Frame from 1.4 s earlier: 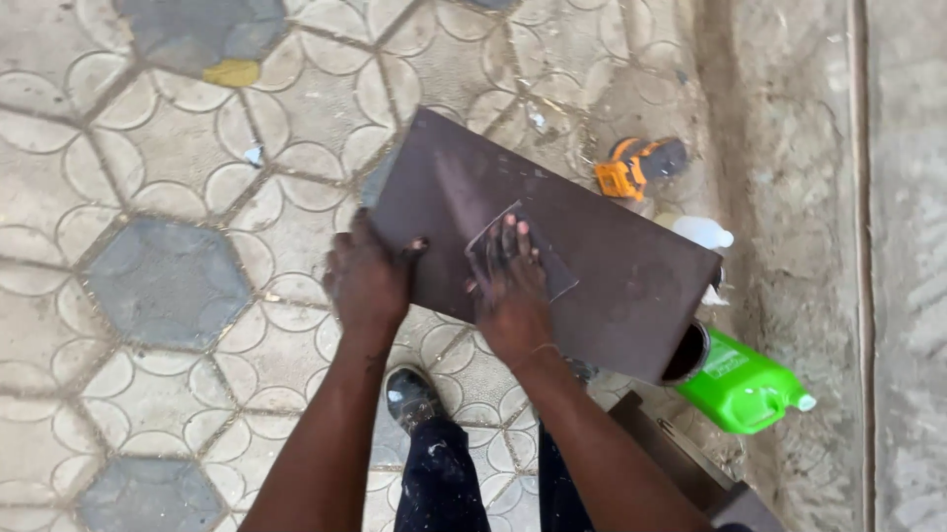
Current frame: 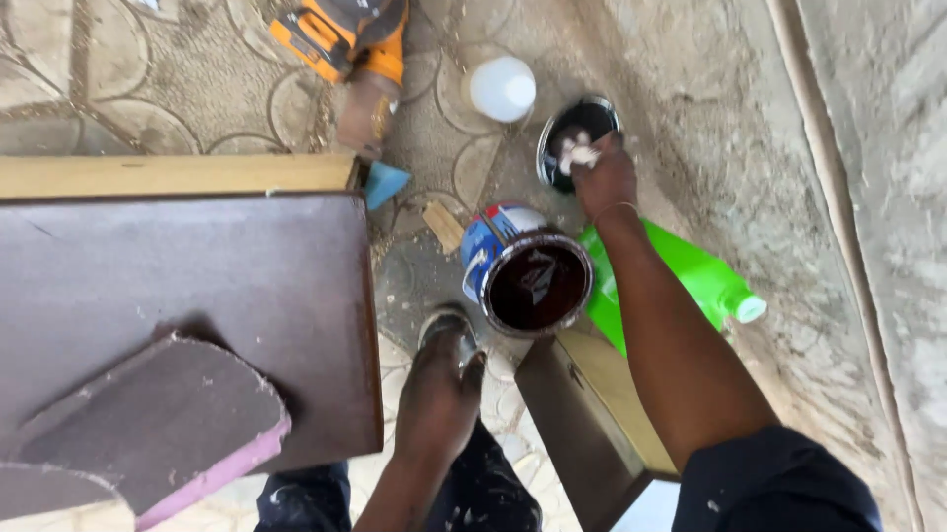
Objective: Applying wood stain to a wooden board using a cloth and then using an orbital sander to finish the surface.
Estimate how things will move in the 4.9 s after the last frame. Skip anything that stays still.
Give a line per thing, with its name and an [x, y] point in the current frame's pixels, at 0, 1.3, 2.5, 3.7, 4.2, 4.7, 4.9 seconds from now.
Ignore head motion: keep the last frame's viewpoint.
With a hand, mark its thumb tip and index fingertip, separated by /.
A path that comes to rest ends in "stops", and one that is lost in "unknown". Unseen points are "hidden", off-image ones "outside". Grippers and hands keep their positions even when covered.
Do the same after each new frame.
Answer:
stained white cloth: [576, 151] [528, 285] [516, 309] hidden outside outside outside
left hand: [480, 354]/[465, 323] [467, 390]/[448, 347] [445, 446]/[431, 390] outside outside outside outside
right hand: [578, 162]/[594, 152] [524, 270]/[531, 282] [534, 292]/[531, 292] unknown

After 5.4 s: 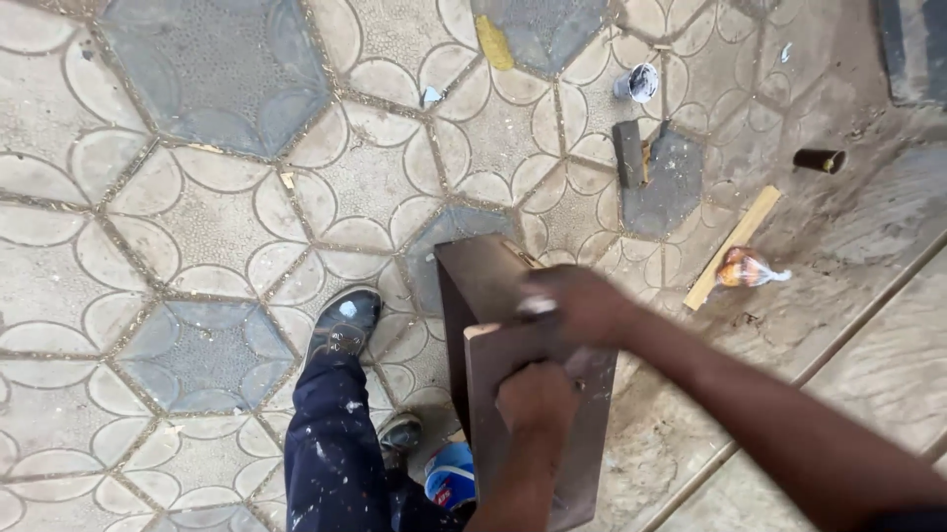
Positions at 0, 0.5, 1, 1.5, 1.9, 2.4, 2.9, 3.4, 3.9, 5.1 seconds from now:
stained white cloth: [536, 303] [670, 274] [485, 306] [491, 291] [541, 290] [455, 345] [592, 295] [522, 332] [448, 315] [586, 294]
left hand: [558, 388]/[560, 405] [561, 386]/[557, 406] [553, 385]/[558, 401] [555, 380]/[560, 399] [558, 380]/[563, 398] [569, 371]/[567, 375] [559, 383]/[570, 382] [567, 380]/[568, 385] stops
right hand: [534, 326]/[519, 283] [662, 293]/[658, 265] [482, 323]/[456, 311] [485, 304]/[463, 280] [543, 288]/[514, 285] [435, 359]/[425, 350] [586, 303]/[575, 308] [526, 340]/[500, 334] [451, 331]/[437, 330] [579, 312]/[581, 293]

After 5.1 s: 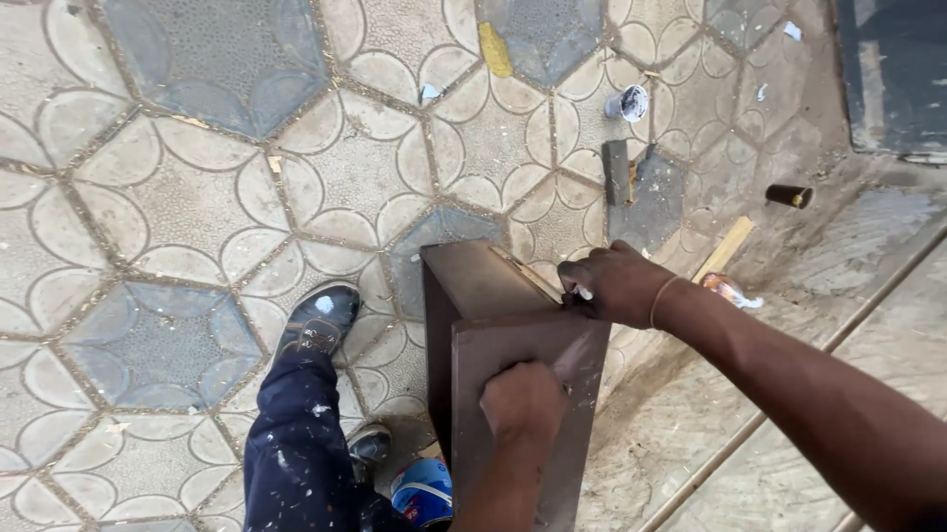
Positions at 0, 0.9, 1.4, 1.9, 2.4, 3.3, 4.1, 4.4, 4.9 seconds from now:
stained white cloth: [579, 296] [572, 283] [620, 263] [641, 412] outside [424, 510] outside [407, 528] outside
left hand: [553, 393]/[547, 396] [550, 391]/[549, 407] [551, 390]/[550, 412] [549, 399]/[537, 401] outside outside outside stops
right hand: [571, 313]/[574, 294] [564, 279]/[558, 268] [621, 269]/[611, 264] [643, 392]/[630, 379] outside [426, 512]/[424, 503] outside [407, 529]/[418, 522] outside

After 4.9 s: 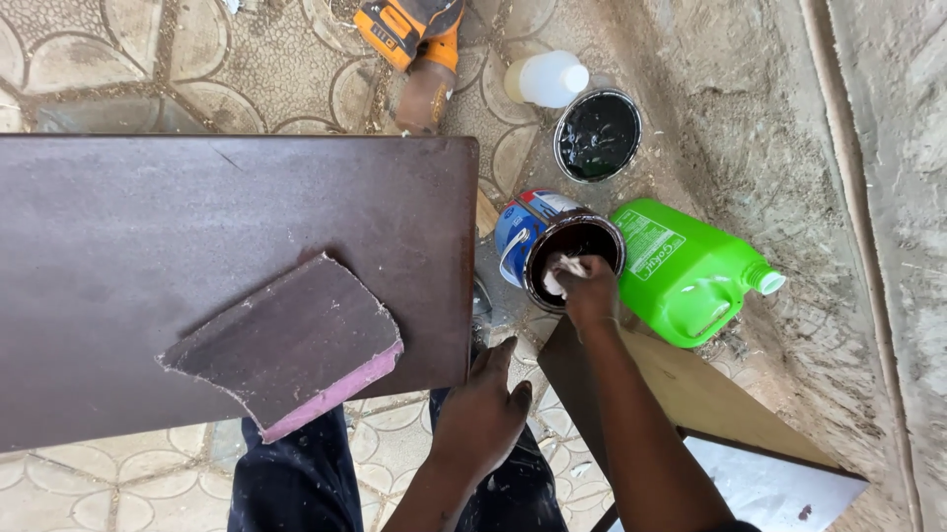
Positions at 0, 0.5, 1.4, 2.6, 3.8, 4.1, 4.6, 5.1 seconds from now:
stained white cloth: [562, 273] [575, 298] [556, 277] [171, 64] outside outside outside outside
left hand: [524, 386]/[511, 338] [531, 389]/[517, 340] [524, 388]/[509, 335] outside outside outside outside outside
right hand: [554, 269]/[570, 264] [584, 283]/[586, 294] [554, 270]/[565, 276] [173, 26]/[162, 55] outside outside outside outside

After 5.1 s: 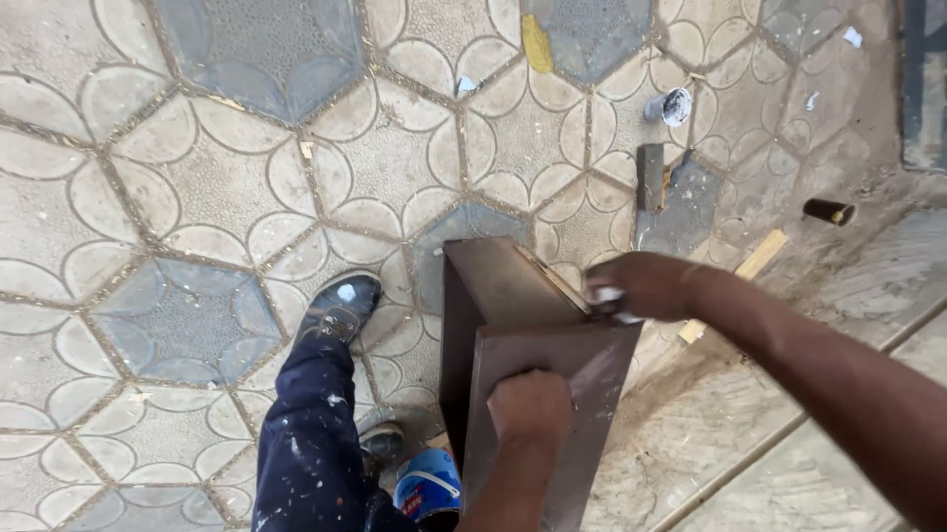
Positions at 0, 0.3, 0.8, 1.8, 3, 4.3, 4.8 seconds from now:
stained white cloth: [610, 303] [621, 298] [435, 337] [570, 322] [658, 284] [455, 286] [527, 296]
right hand: [610, 304]/[594, 311] [609, 300]/[612, 300] [450, 346]/[445, 332] [564, 331]/[560, 325] [656, 282]/[656, 277] [472, 312]/[475, 316] [537, 304]/[536, 306]

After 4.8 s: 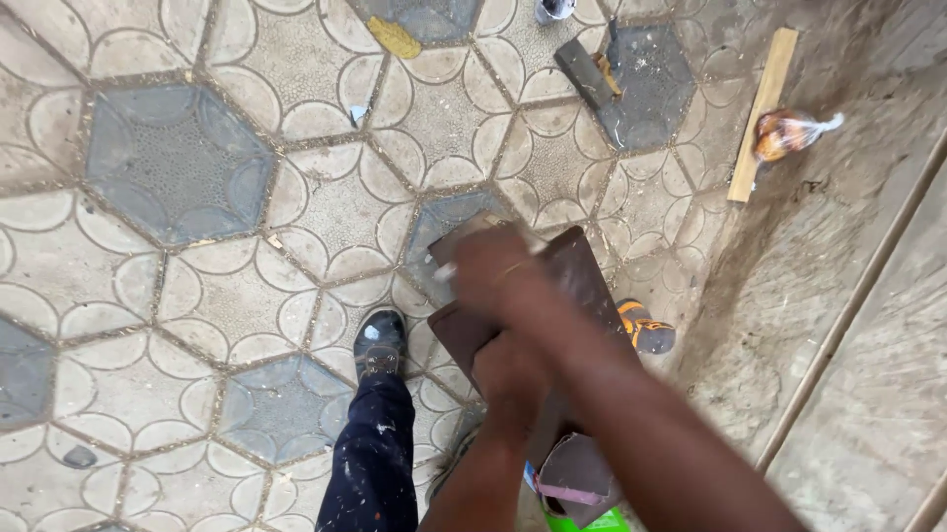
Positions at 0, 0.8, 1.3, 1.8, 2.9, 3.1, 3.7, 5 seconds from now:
dark sandpaper sheet with pink edge: [574, 473] [574, 473] [574, 473] [574, 473] [574, 473] [574, 473] [574, 473] outside
stained white cloth: [447, 270] [698, 500] [613, 519] [611, 443] stops
orange and gray orbital sander: [645, 328] [645, 328] [645, 328] [645, 328] [645, 328] [645, 328] [641, 341] outside
left hand: [535, 346]/[539, 361] [627, 486]/[612, 505] outside [603, 531]/[598, 486] [678, 420]/[666, 418] [656, 431]/[649, 424] [692, 407]/[678, 396] [565, 528]/outside
right hand: [459, 273]/[470, 273] [718, 498]/[715, 517] [623, 527]/[630, 525] [614, 457]/[628, 451] [665, 408]/[664, 402] [659, 399]/[657, 391] [656, 330]/[655, 344] outside

